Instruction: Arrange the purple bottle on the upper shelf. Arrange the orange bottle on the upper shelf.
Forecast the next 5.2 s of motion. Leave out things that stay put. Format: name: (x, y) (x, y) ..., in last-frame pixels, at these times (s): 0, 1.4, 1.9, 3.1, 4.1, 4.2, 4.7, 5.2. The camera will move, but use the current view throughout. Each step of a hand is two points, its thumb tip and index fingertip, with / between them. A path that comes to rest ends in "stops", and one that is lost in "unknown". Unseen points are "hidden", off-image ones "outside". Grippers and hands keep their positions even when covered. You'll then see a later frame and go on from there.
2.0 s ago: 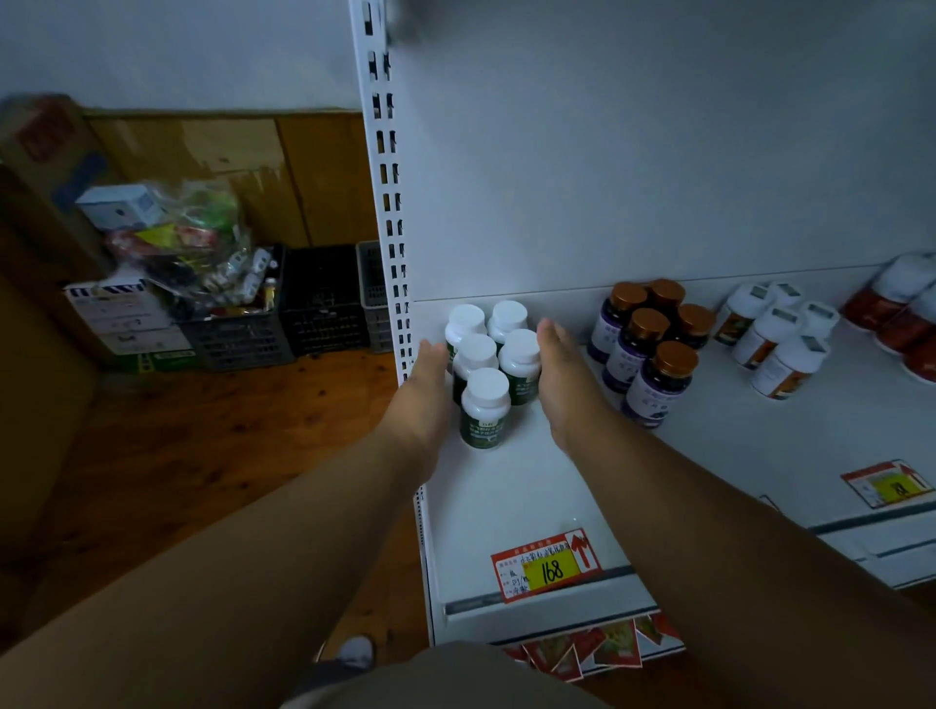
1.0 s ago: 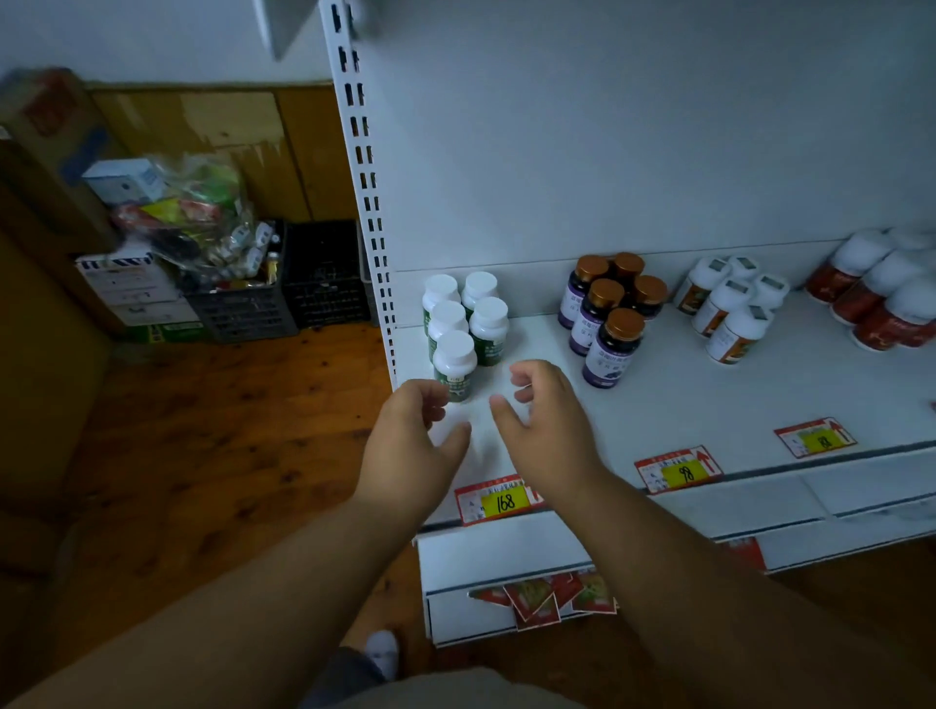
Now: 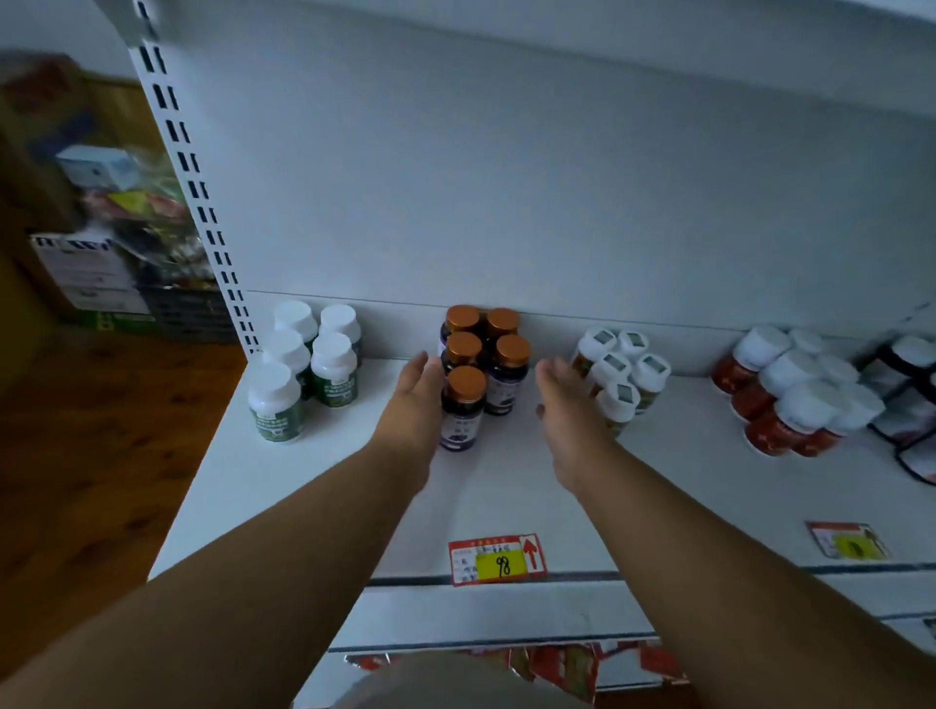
left hand: (436, 353)/(431, 352) (467, 438)/(450, 403) (461, 440)/(441, 400) (610, 360)/(608, 346) (606, 424)/(605, 408) (607, 425)/(604, 409) (616, 441)/(610, 420) (754, 454)/(751, 435)
right hand: (535, 351)/(538, 355) (478, 439)/(489, 419) (477, 440)/(492, 432) (649, 363)/(630, 359) (629, 432)/(635, 416) (622, 429)/(634, 417) (640, 428)/(651, 420) (777, 447)/(780, 439)

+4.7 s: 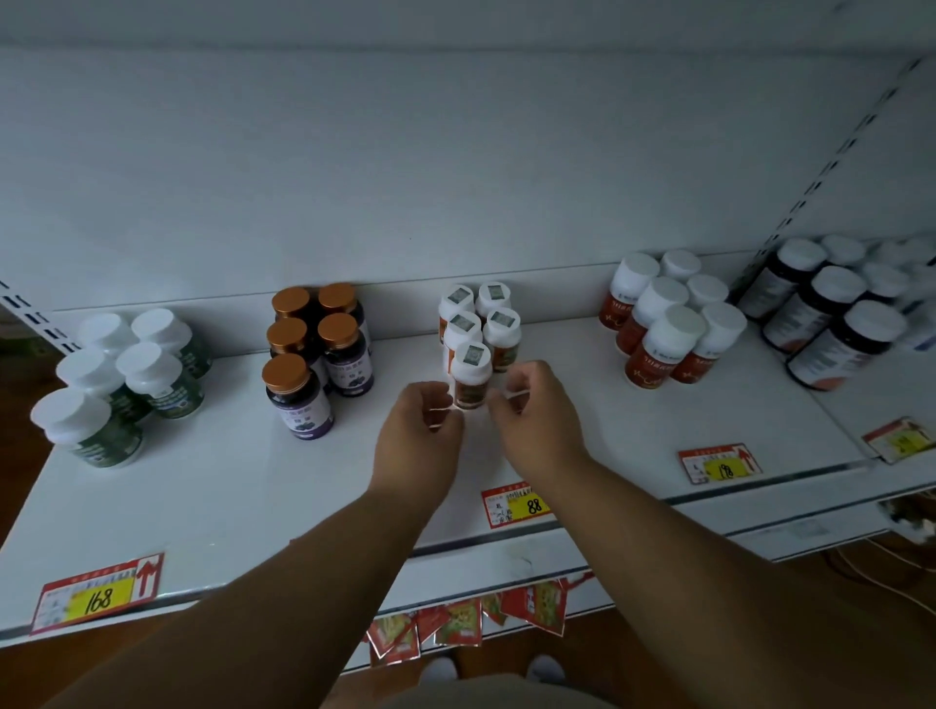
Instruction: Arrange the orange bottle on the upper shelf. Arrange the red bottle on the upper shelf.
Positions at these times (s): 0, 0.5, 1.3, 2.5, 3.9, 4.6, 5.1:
left hand: (454, 409)/(449, 388) (602, 398)/(601, 378) (645, 285)/(644, 299) (686, 362)/(630, 341) (644, 290)/(633, 293) (665, 377)/(632, 354) (698, 400)/(672, 379)
right hand: (491, 389)/(506, 378) (631, 386)/(638, 376) (731, 273)/(666, 290) (734, 339)/(710, 327) (707, 271)/(652, 296) (689, 375)/(701, 349) (727, 377)/(737, 346)

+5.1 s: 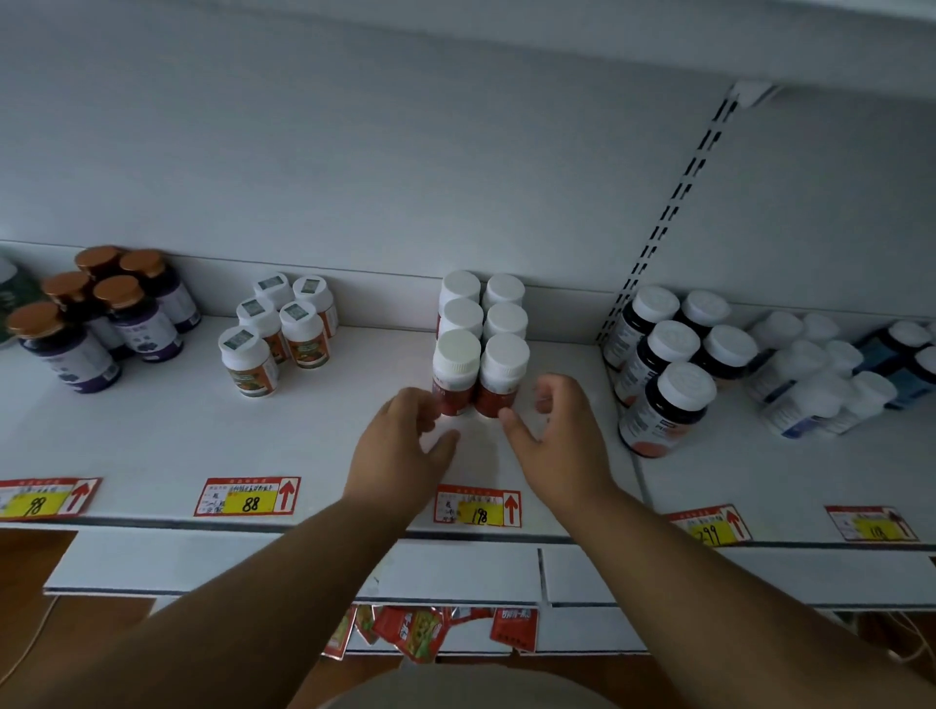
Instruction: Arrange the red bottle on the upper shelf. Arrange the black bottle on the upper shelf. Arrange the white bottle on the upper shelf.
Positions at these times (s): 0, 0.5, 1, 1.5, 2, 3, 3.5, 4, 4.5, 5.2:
white bottle with blue-purple label: (854, 402) (854, 402) (854, 402) (854, 402) (854, 402) (854, 402) (854, 402) (854, 402) (835, 401) (850, 402)
left hand: (462, 431)/(444, 403) (649, 490)/(636, 454) (651, 385)/(629, 363) (642, 332)/(650, 334) (635, 408)/(629, 382) (702, 460)/(706, 452) (887, 471)/(890, 460) (787, 361)/(747, 362) (787, 338)/(780, 342) (810, 431)/(781, 393)
right hand: (506, 414)/(536, 384) (680, 474)/(690, 451) (759, 376)/(754, 372) (740, 308)/(692, 310) (743, 391)/(727, 388) (738, 442)/(744, 410) (909, 463)/(907, 436) (909, 346)/(849, 360) (863, 331)/(795, 336) (843, 425)/(854, 394)

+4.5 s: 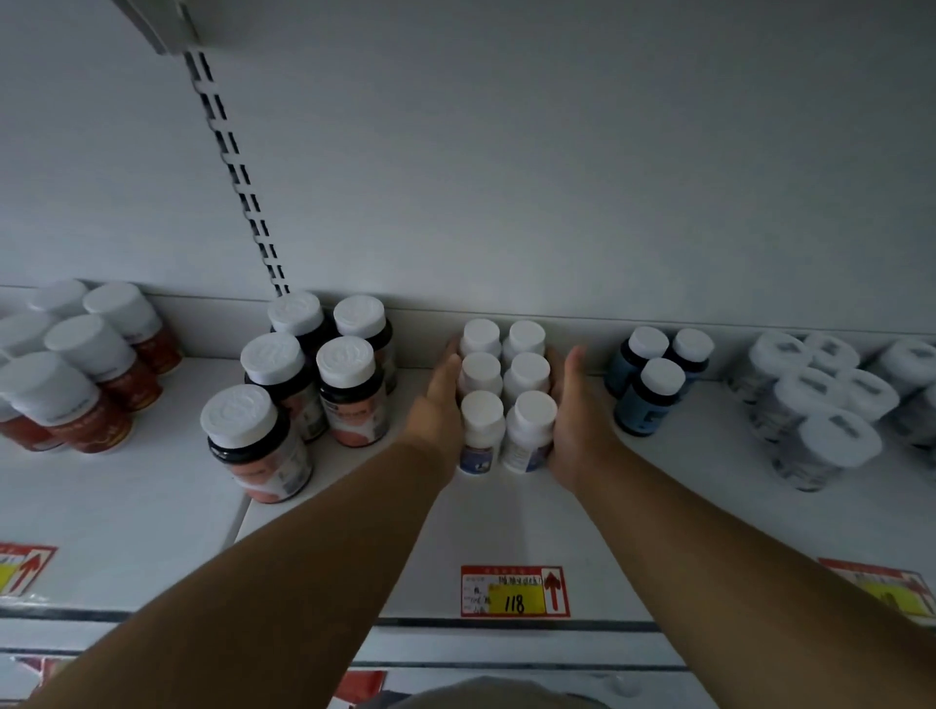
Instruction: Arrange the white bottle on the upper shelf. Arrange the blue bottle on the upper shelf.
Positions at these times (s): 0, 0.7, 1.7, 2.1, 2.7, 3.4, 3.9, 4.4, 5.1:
left hand: (464, 354)/(485, 358) (474, 470)/(456, 422) (476, 462)/(460, 421) (460, 415)/(446, 387) (452, 357)/(467, 376) (552, 458)/(554, 423) (679, 417)/(644, 388) (679, 422)/(636, 365) (662, 421)/(631, 381)
right hand: (565, 344)/(514, 351) (509, 462)/(543, 422) (514, 467)/(544, 430) (543, 418)/(561, 396) (563, 339)/(517, 362) (655, 428)/(617, 398) (748, 394)/(722, 378) (678, 387)/(696, 377) (680, 384)/(695, 374)

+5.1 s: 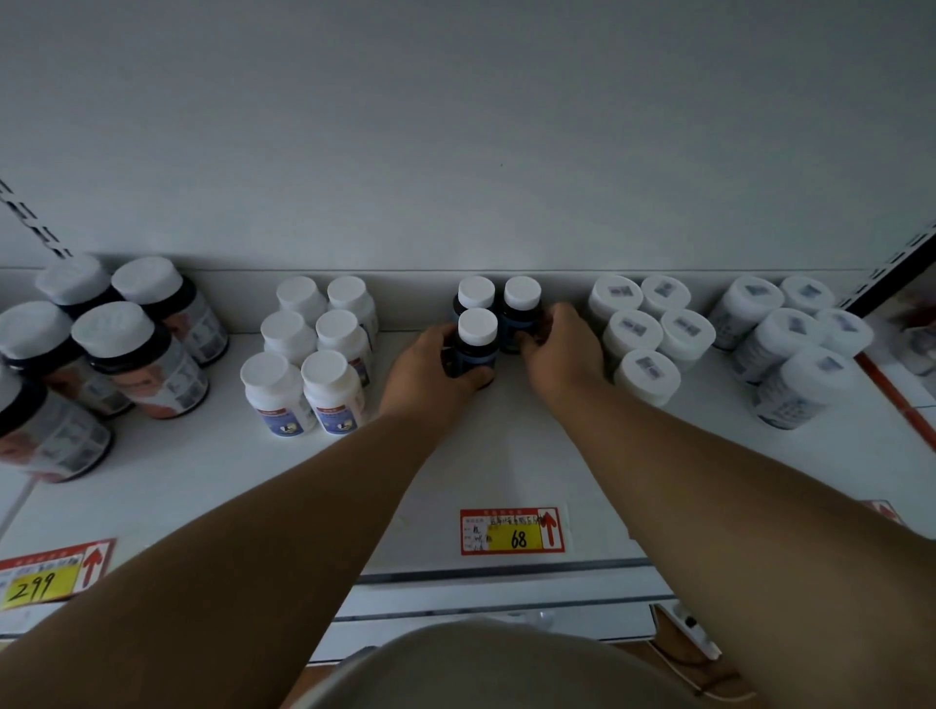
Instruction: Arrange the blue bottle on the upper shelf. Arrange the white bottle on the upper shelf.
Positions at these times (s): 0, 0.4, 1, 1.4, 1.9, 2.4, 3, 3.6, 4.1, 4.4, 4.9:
white jar with sticker on lid: (645, 382) (645, 382) (645, 382) (645, 382) (627, 391) stops
left hand: (488, 373)/(463, 333) (496, 407)/(454, 367) (595, 461)/(585, 423) (592, 358)/(579, 340) (596, 311)/(595, 303) (604, 310)/(585, 310) (616, 425)/(623, 379) (606, 430)/(599, 392) (736, 472)/(743, 439) (783, 409)/(767, 379) (763, 298)/(730, 302)
right hand: (522, 334)/(542, 323) (516, 371)/(538, 354) (659, 430)/(663, 428) (738, 327)/(697, 331) (703, 290)/(655, 296) (715, 307)/(675, 311) (636, 418)/(659, 406) (674, 414)/(686, 405) (790, 450)/(805, 452) (890, 394)/(889, 405) (893, 291)/(823, 309)

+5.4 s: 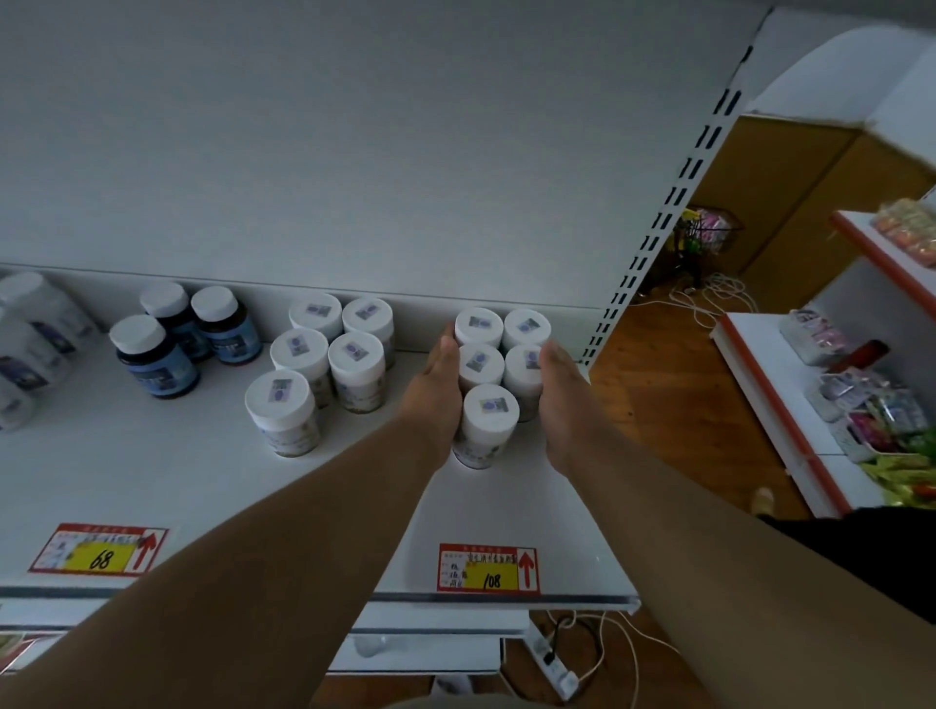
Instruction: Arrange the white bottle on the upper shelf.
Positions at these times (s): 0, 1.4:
left hand: (450, 337)/(473, 339) (474, 459)/(452, 393)
right hand: (543, 346)/(527, 345) (470, 452)/(497, 426)

